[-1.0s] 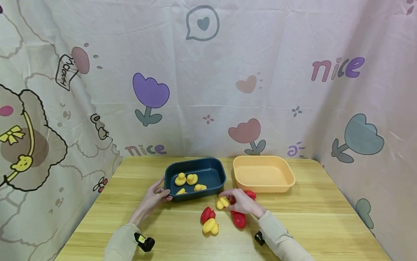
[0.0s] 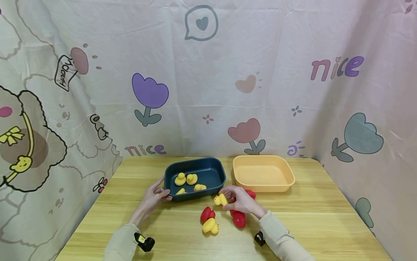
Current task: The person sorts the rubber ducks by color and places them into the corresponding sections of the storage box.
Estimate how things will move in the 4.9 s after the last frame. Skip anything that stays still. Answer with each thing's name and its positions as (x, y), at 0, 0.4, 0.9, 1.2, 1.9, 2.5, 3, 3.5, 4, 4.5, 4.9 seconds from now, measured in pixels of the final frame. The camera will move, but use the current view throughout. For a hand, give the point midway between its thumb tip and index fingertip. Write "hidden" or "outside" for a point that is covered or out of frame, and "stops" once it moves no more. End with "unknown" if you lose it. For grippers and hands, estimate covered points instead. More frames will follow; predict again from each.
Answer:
yellow rubber duck: (221, 200) (220, 197) (218, 193) (218, 189) (217, 176) (214, 169) (212, 166) (212, 165) (205, 181) stops
right hand: (217, 203) (216, 202) (214, 197) (214, 193) (212, 179) (209, 172) (208, 169) (208, 168) (209, 168) (213, 184) (217, 195)

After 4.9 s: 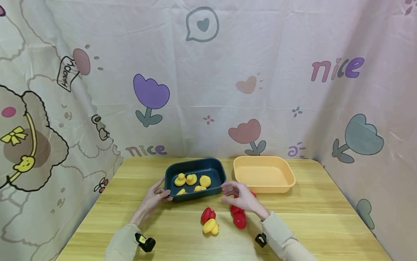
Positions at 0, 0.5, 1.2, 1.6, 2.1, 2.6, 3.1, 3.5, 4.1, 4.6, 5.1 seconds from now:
yellow rubber duck: (210, 227) (210, 227) (210, 227) (210, 227) (210, 227) (210, 226) (210, 225) (212, 223) (212, 217) (213, 210) (215, 195)
right hand: (218, 195) (216, 206) (209, 221) (207, 225) (207, 227) (206, 229) (205, 229) (206, 226) (207, 219) (209, 211) (212, 196)

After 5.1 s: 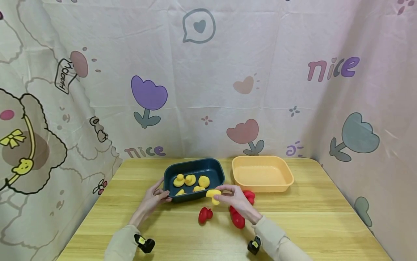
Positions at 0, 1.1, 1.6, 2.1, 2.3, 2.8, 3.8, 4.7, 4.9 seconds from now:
dark blue plastic tray: (194, 180) (194, 179) (194, 180) (194, 179) (194, 180) (193, 179) (191, 177) (181, 173) (178, 173)
yellow rubber duck: (204, 181) (204, 181) (204, 181) (204, 181) (204, 181) (204, 181) (201, 179) (191, 176) (189, 175)
yellow rubber duck: (214, 195) (212, 167) (212, 165) (207, 171) (207, 171) (207, 171) (207, 170) (197, 166) (195, 166)
left hand: (160, 186) (160, 185) (160, 186) (160, 185) (160, 186) (160, 185) (157, 184) (146, 181) (150, 177)
right hand: (210, 196) (207, 167) (207, 165) (209, 163) (210, 163) (219, 173) (231, 185) (240, 185) (244, 184)

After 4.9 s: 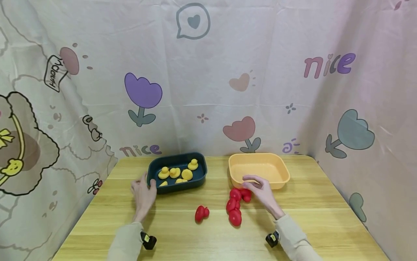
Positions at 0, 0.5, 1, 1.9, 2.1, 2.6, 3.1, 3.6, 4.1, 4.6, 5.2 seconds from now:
light orange plastic tray: (259, 171) (259, 171) (259, 171) (239, 171) stops
red rubber duck: (201, 213) (201, 213) (201, 213) (201, 213) (201, 213) (201, 213) (201, 213) (201, 213) (201, 213) (201, 213) (209, 207)
left hand: (145, 176) (212, 167) (228, 170) (208, 170) stops
right hand: (240, 182) (256, 180) (260, 183) (241, 191) (234, 196) (215, 207) (203, 211) (198, 215) (196, 215) (195, 217) (204, 210)

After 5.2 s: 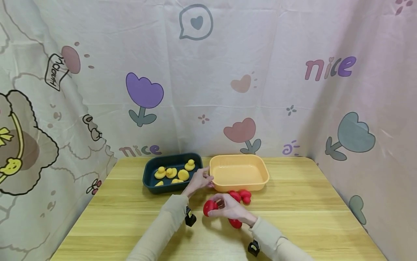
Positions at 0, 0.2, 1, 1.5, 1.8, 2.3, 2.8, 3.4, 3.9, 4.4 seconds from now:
red rubber duck: (210, 208) (213, 205) (229, 178) (228, 166) (226, 162) (225, 160) (226, 161) (242, 168) stops
right hand: (204, 211) (207, 207) (222, 179) (221, 168) (220, 163) (219, 161) (220, 162) (222, 162) (236, 176) (246, 194)

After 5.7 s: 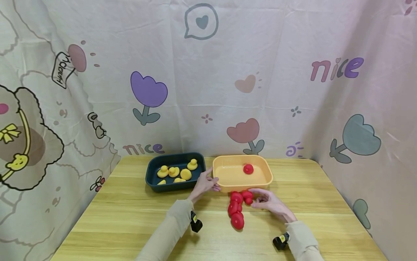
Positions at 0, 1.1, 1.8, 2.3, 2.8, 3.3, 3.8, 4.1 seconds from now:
red rubber duck: (248, 197) (248, 200) (250, 201) (251, 201) (252, 197) (251, 190) (249, 179) (248, 174)
right hand: (247, 200) (243, 203) (244, 204) (245, 204) (245, 199) (245, 192) (243, 181) (240, 175)

